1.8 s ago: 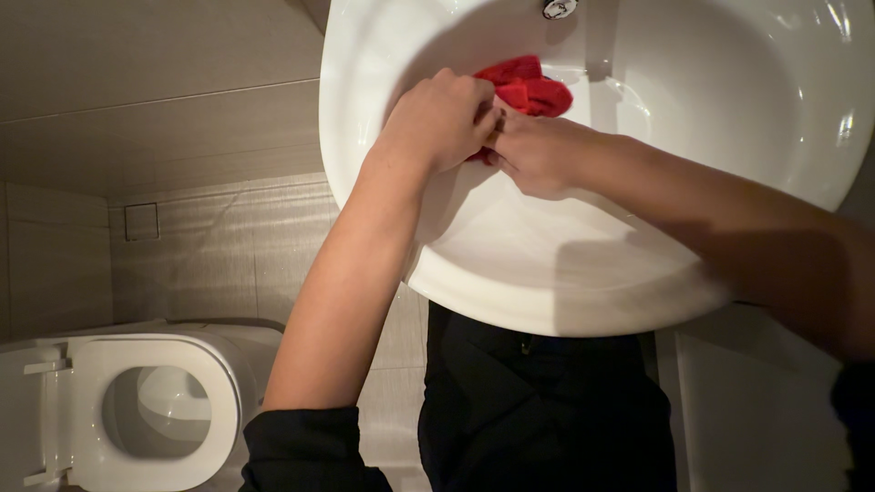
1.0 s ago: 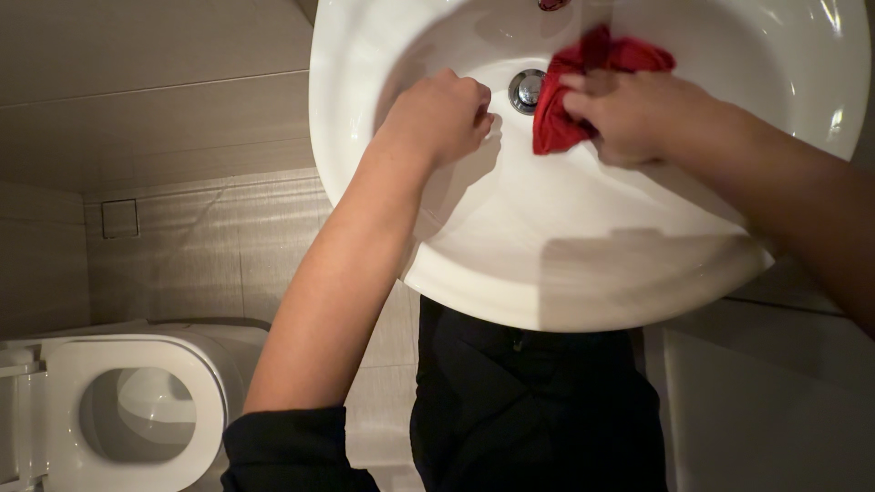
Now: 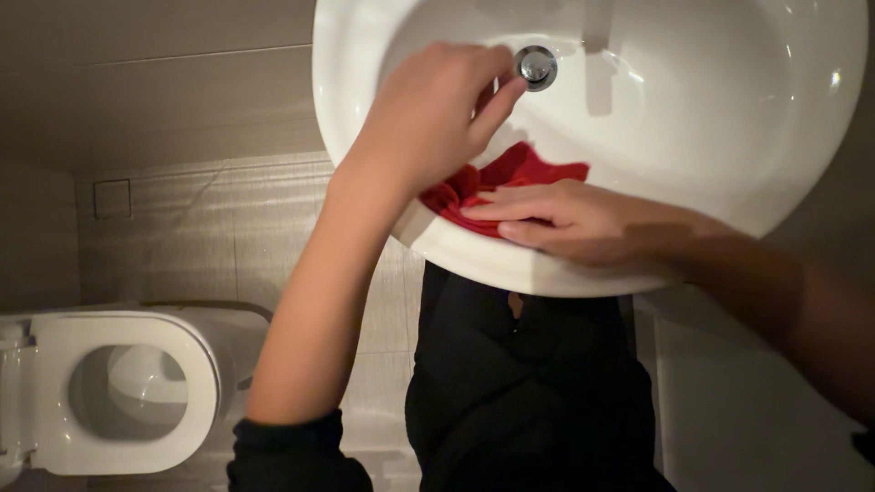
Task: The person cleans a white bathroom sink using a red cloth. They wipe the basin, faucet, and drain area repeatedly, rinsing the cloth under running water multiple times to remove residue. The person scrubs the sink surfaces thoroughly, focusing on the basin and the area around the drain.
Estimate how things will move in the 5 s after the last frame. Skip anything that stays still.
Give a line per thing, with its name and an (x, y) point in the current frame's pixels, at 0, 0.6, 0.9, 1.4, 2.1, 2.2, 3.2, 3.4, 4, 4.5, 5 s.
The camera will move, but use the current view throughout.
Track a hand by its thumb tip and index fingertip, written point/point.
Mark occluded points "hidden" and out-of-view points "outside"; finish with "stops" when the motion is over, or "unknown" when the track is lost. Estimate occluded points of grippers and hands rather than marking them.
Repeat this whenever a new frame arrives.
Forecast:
red cloth: (503, 187) (377, 120) (373, 120) outside outside outside outside outside outside outside outside
left hand: (512, 87)/(494, 91) (384, 172)/(343, 126) (384, 80)/(316, 61) outside outside outside outside outside outside outside outside
right hand: (507, 234)/(469, 213) (406, 203)/(370, 156) (398, 184)/(350, 92) (403, 27)/outside outside outside (404, 77)/(381, 6) (440, 5)/outside outside outside outside

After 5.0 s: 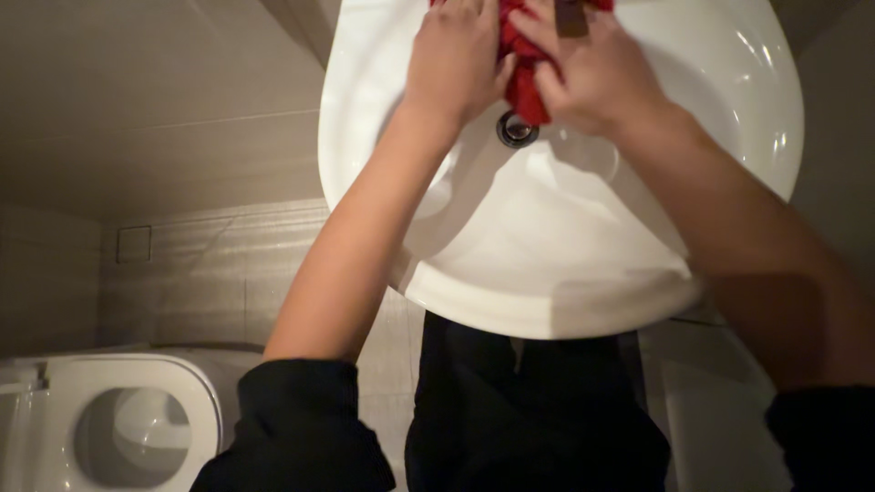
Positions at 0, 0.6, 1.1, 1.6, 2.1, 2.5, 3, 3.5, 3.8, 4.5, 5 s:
red cloth: (522, 44) (559, 41) (551, 35) (548, 40) (557, 30) (553, 35) (567, 40) (603, 22) outside outside outside
left hand: (513, 56)/(492, 4) (564, 14)/outside (526, 48)/outside (520, 48)/(518, 9) (517, 43)/outside (519, 41)/(514, 1) (534, 40)/(521, 2) outside outside outside outside
right hand: (541, 64)/(523, 17) outside (577, 41)/outside (572, 41)/outside (575, 29)/outside (581, 30)/(589, 3) (606, 32)/(616, 23) outside outside outside outside

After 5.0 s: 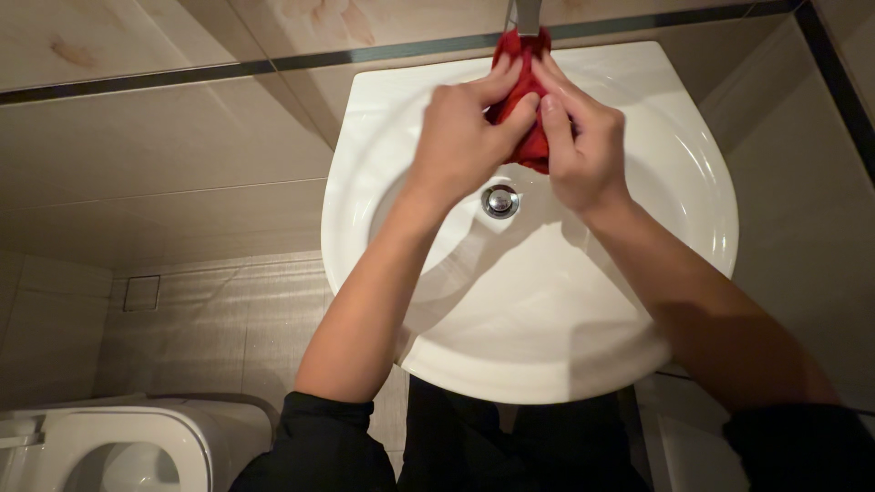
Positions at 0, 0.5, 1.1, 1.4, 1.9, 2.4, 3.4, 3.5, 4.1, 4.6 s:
red cloth: (524, 98) (522, 101) (523, 98) (524, 104) (532, 98) (510, 198) (579, 175) (584, 166) (543, 104) (533, 109)
left hand: (535, 98)/(521, 51) (532, 105)/(521, 53) (539, 107)/(521, 52) (522, 125)/(517, 75) (534, 117)/(532, 80) (520, 140)/(486, 181) (539, 210)/(563, 183) (517, 183)/(525, 165) (487, 55)/(485, 62) (487, 42)/(483, 51)
right hand: (554, 98)/(541, 59) (551, 104)/(535, 50) (556, 91)/(541, 50) (549, 100)/(543, 62) (548, 98)/(549, 63) (561, 179)/(559, 158) (726, 49)/(685, 98) (756, 40)/(705, 53) (596, 65)/(611, 63) (586, 72)/(598, 98)

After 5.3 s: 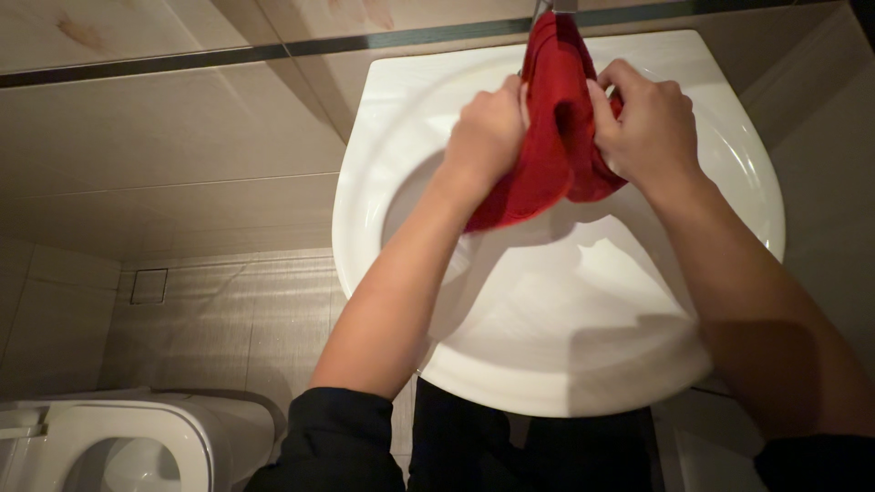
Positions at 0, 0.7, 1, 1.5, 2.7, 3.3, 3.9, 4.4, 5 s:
red cloth: (554, 126) (557, 127) (554, 127) (550, 133) (555, 142) (565, 139) (555, 151) stops
left hand: (526, 83)/(518, 89) (531, 114)/(526, 108) (530, 105)/(527, 103) (528, 105)/(526, 102) (539, 119)/(540, 127) (545, 127)/(550, 128) (531, 156)/(535, 163) (524, 167)/(534, 177) (528, 151)/(542, 155)
right hand: (592, 92)/(600, 98) (574, 109)/(578, 102) (567, 142)/(573, 132) (562, 147)/(575, 149) (576, 141)/(582, 135) (594, 126)/(598, 128) (597, 111)/(593, 115) (593, 114)/(590, 119) (588, 127)/(580, 130)

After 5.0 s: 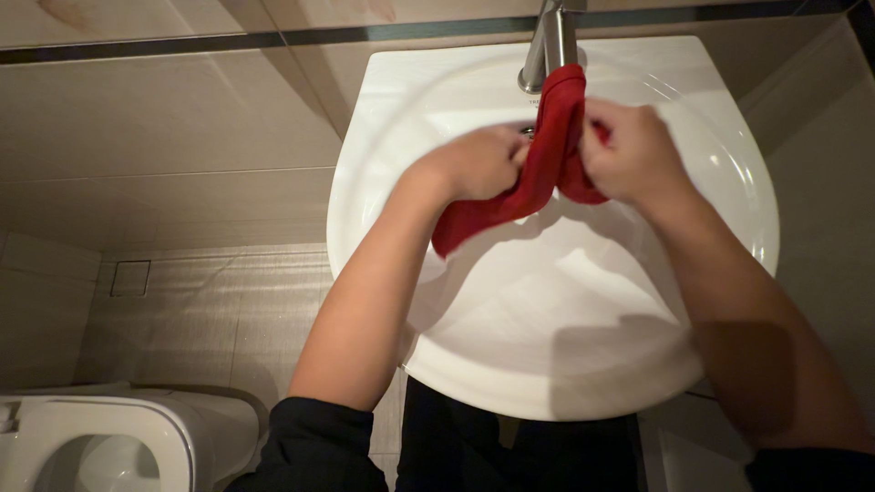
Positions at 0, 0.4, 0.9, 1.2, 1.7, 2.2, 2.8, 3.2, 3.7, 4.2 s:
red cloth: (550, 150) (553, 140) (558, 132) (546, 157) (541, 192) (588, 70) (576, 73) (565, 66) stops
left hand: (522, 153)/(537, 157) (518, 170)/(520, 182) (525, 157)/(528, 164) (532, 135)/(539, 149) (525, 145)/(511, 147) outside (590, 28)/outside (561, 50)/(543, 17) (555, 34)/outside (558, 52)/(535, 0)
right hand: (583, 129)/(575, 132) (590, 112)/(589, 120) (594, 108)/(595, 116) (569, 149)/(571, 147) (594, 128)/(597, 139) outside (592, 29)/(588, 5) (601, 52)/(589, 8) (604, 41)/(590, 2) (605, 34)/(584, 5)

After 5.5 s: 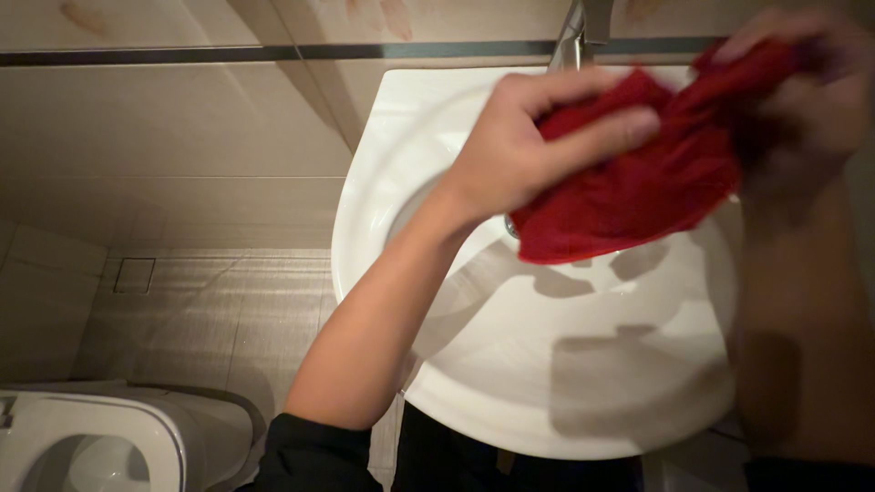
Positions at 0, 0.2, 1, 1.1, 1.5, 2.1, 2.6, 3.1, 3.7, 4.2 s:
red cloth: (640, 164) (607, 71) (620, 92) (615, 94) (573, 73) (573, 90) (604, 130) (593, 143) (584, 148) (564, 130)
left hand: (622, 119)/(628, 93) (546, 9)/outside (547, 75)/(556, 26) (548, 99)/(550, 42) (552, 81)/(544, 57) (565, 117)/(556, 123) (540, 91)/(533, 71) (539, 83)/(533, 72) (542, 110)/(530, 100) (527, 139)/(535, 138)
right hand: (751, 78)/(735, 52) (726, 4)/outside (642, 50)/(633, 47) (642, 43)/(638, 21) (609, 68)/(615, 63) (625, 52)/(620, 56) (607, 100)/(603, 118) (594, 117)/(579, 121) (585, 133)/(576, 127) (594, 114)/(591, 108)

